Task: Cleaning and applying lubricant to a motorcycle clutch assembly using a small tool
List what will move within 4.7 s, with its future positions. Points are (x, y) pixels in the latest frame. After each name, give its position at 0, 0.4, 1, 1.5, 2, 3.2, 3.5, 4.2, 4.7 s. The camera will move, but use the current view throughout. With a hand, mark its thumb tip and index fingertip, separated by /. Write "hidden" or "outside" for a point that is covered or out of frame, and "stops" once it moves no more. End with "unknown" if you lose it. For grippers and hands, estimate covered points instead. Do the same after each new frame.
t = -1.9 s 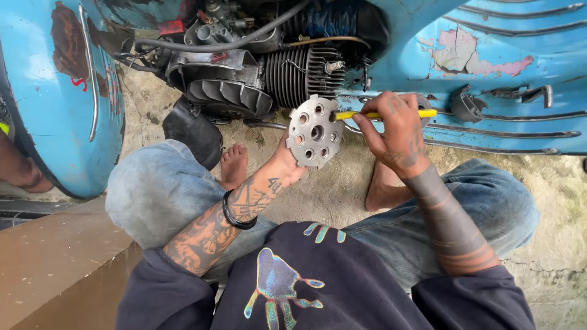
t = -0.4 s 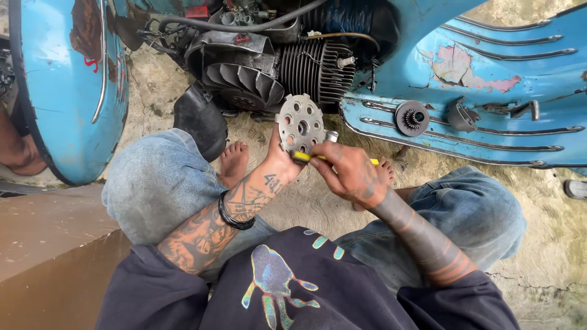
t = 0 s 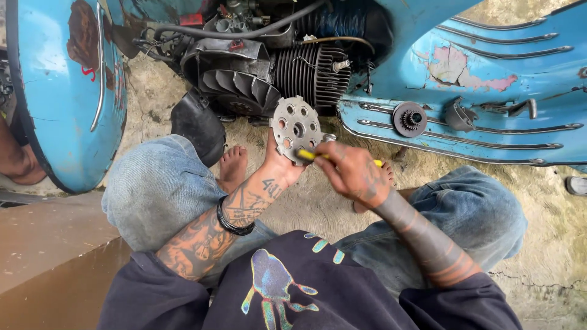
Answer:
round perforated metal clutch plate: (297, 129) (299, 135) (305, 145) (309, 148) (312, 152) (316, 141) (323, 135) (314, 139) (318, 143)
small yellow-handled brush: (338, 159) (349, 146) (343, 153) (341, 154) (346, 147) (339, 144) (347, 135) (341, 143) (349, 132)
left hand: (313, 125)/(332, 125) (312, 127)/(331, 127) (314, 134)/(332, 132) (317, 135)/(335, 133) (316, 136)/(334, 134) (324, 127)/(341, 126) (334, 125)/(351, 124) (327, 124)/(343, 124) (323, 127)/(339, 126)
right hand: (321, 157)/(318, 148) (327, 145)/(326, 137) (319, 155)/(318, 150) (317, 153)/(315, 150) (323, 146)/(321, 139) (314, 143)/(312, 139) (321, 134)/(320, 129) (315, 143)/(314, 140) (323, 129)/(323, 125)

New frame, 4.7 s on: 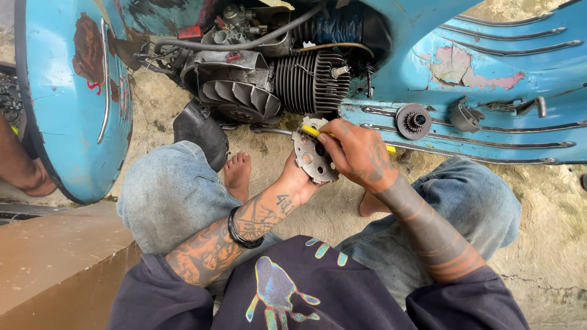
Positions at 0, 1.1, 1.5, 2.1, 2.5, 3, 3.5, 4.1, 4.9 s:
round perforated metal clutch plate: (317, 149) (315, 141) (307, 132) (315, 140) (314, 139) (313, 141) (311, 138) (307, 134) (312, 141)
small yellow-handled brush: (348, 139) (354, 141) (362, 135) (354, 141) (358, 138) (355, 143) (361, 138) (355, 139) (348, 152)
left hand: (322, 134)/(339, 132) (317, 127)/(334, 125) (299, 119)/(317, 118) (308, 124)/(325, 122) (306, 126)/(322, 124) (304, 125)/(321, 123) (303, 124)/(319, 122) (296, 124)/(312, 122) (304, 126)/(318, 127)
right hand: (321, 137)/(321, 133) (327, 138)/(328, 135) (336, 130)/(336, 125) (328, 139)/(326, 135) (332, 135)/(330, 132) (327, 143)/(323, 139) (335, 134)/(332, 132) (336, 136)/(332, 132) (327, 149)/(323, 145)

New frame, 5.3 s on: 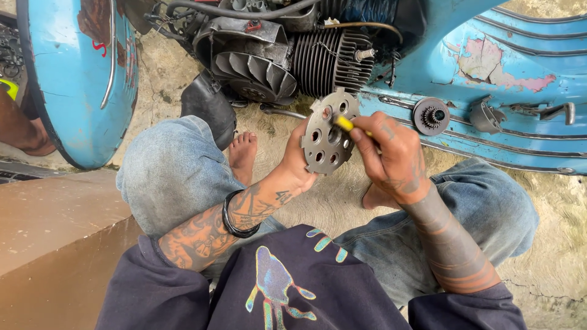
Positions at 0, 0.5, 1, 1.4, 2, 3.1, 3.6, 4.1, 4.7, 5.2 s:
round perforated metal clutch plate: (331, 131) (333, 131) (326, 124) (327, 122) (358, 120) (378, 145) (374, 148) (382, 156) (276, 66) (326, 128)
small yellow-handled brush: (374, 137) (374, 147) (382, 140) (391, 138) (387, 142) (397, 116) hidden hidden (384, 136) (376, 143)
left hand: (323, 117)/(340, 122) (327, 118)/(346, 125) (325, 114)/(336, 112) (321, 117)/(338, 112) (356, 120)/(355, 103) (358, 155)/(379, 123) (365, 155)/(370, 124) (365, 169)/(373, 112) (307, 103)/(319, 93) (314, 117)/(333, 116)
right hand: (354, 131)/(350, 125) (344, 145)/(340, 141) (351, 137)/(349, 135) (358, 133)/(356, 132) (363, 137)/(360, 133) (385, 154)/(378, 143) (389, 162)/(391, 146) (369, 189)/(367, 126) (390, 146)/(388, 137) (355, 145)/(359, 132)

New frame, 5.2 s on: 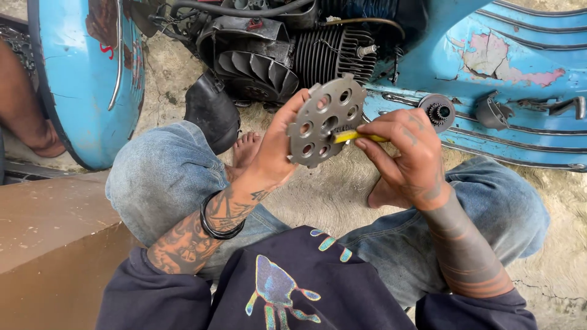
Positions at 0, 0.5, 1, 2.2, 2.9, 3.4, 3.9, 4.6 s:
round perforated metal clutch plate: (327, 122) (325, 130) (316, 125) (300, 120) (302, 123) (315, 140) (323, 142) (325, 144)
small yellow-handled brush: (377, 137) (374, 149) (393, 128) (373, 144) (371, 140) (384, 131) (383, 135) (380, 136)
left hand: (314, 111)/(334, 110) (313, 122)/(328, 119) (310, 126)/(319, 116) (314, 143)/(311, 123) (309, 142)/(307, 122) (323, 125)/(329, 127) (326, 125)/(329, 140) (326, 118)/(337, 118)
right hand: (356, 139)/(360, 126) (351, 145)/(351, 137) (360, 133)/(360, 123) (359, 134)/(356, 134) (352, 135)/(353, 133) (366, 127)/(367, 122) (361, 131)/(363, 125) (346, 137)/(347, 133)

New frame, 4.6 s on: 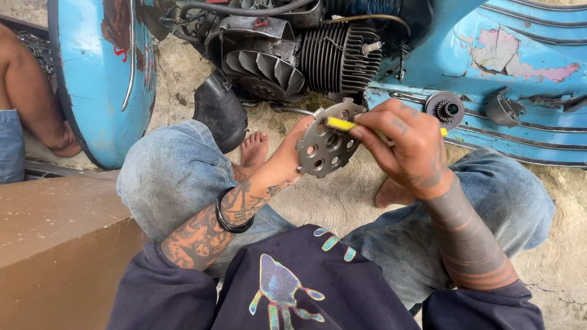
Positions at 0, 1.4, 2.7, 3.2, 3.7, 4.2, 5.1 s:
round perforated metal clutch plate: (331, 138) (317, 120) (317, 125) (318, 130) (328, 133) stops
small yellow-handled brush: (385, 128) (373, 148) (403, 105) (402, 119) (393, 131) (378, 137) (388, 123)
left hand: (332, 113)/(343, 113) (318, 107)/(326, 114) (316, 111)/(323, 121) (318, 113)/(325, 124) (321, 115)/(327, 126) (325, 113)/(331, 124) (331, 115)/(335, 130)
right hand: (352, 129)/(353, 125) (337, 149)/(336, 149) (361, 122)/(366, 113) (363, 131)/(370, 122) (359, 136)/(365, 130) (348, 141)/(352, 134) (352, 137)/(355, 130)

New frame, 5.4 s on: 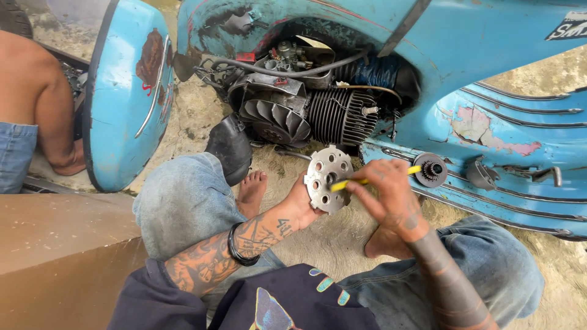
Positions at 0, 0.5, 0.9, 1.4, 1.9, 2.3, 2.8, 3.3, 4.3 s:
round perforated metal clutch plate: (330, 180) (331, 187) (330, 186) (334, 183) (345, 196) (339, 195) (350, 209) (354, 229) (351, 203)
small yellow-handled brush: (374, 178) (380, 178) (371, 186) (373, 181) (369, 188) (362, 183) (395, 195) (413, 247) (406, 233)
left hand: (331, 162)/(334, 175) (335, 169)/(336, 183) (337, 170)/(337, 184) (340, 170)/(340, 185) (346, 175)/(345, 191) (341, 174)/(340, 190) (349, 191)/(346, 208) (358, 215)/(360, 231) (363, 195)/(365, 211)
right hand: (345, 189)/(349, 182) (349, 186)/(351, 180) (343, 187)/(346, 185) (346, 184)/(346, 180) (350, 185)/(348, 181) (339, 183)/(338, 181) (369, 195)/(369, 191) (389, 237)/(396, 234) (381, 227)/(390, 224)

